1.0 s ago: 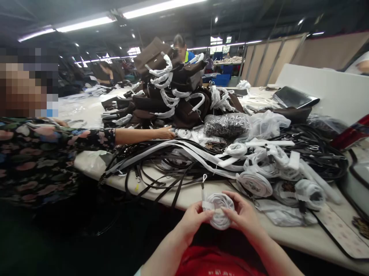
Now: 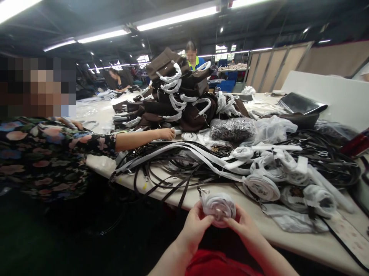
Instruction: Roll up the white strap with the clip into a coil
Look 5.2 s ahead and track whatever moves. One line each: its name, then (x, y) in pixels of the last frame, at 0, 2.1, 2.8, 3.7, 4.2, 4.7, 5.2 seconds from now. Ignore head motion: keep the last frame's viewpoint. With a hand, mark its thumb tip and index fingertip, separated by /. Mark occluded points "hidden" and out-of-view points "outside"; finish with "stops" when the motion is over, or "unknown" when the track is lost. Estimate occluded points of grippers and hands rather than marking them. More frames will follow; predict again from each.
white strap coil with metal clip: (219, 209) (213, 205) (215, 213) (217, 222) (220, 219) (221, 218) (216, 227)
left hand: (218, 217)/(214, 202) (204, 206)/(207, 205) (207, 213)/(206, 204) (206, 211)/(210, 206) (206, 203)/(211, 202) (207, 213)/(210, 206) (213, 231)/(213, 212)
right hand: (222, 215)/(218, 203) (210, 212)/(210, 204) (214, 224)/(212, 214) (216, 207)/(215, 206) (221, 206)/(220, 203) (222, 205)/(219, 203) (213, 217)/(214, 210)

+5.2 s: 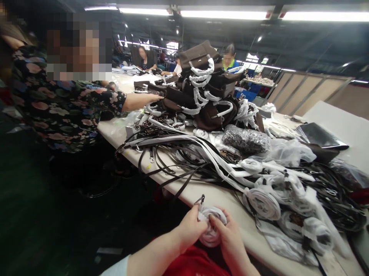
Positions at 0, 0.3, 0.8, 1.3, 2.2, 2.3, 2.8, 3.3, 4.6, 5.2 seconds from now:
white strap coil with metal clip: (211, 225) (205, 232) (202, 240) (203, 243) (213, 245) (212, 243) (210, 245) (206, 246) (219, 205) (221, 205)
left hand: (208, 228)/(210, 211) (197, 237)/(207, 222) (197, 240)/(207, 224) (192, 242)/(204, 229) (194, 255)/(209, 243) (194, 254)/(207, 240) (201, 256)/(209, 232) (215, 238)/(218, 225) (211, 197)/(218, 190) (213, 208)/(218, 196)
right hand: (211, 216)/(212, 210) (211, 222)/(208, 218) (204, 234)/(199, 220) (216, 237)/(205, 224) (213, 233)/(207, 220) (213, 233)/(208, 221) (209, 220)/(211, 227) (211, 210)/(209, 213) (223, 205)/(215, 203) (227, 208)/(223, 207)

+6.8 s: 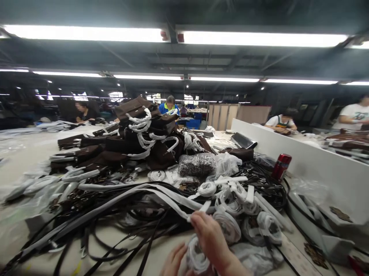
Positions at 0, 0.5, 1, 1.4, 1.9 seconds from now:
short white wrapping strip: (202, 209) (189, 223) (172, 240) (177, 249) (182, 253)

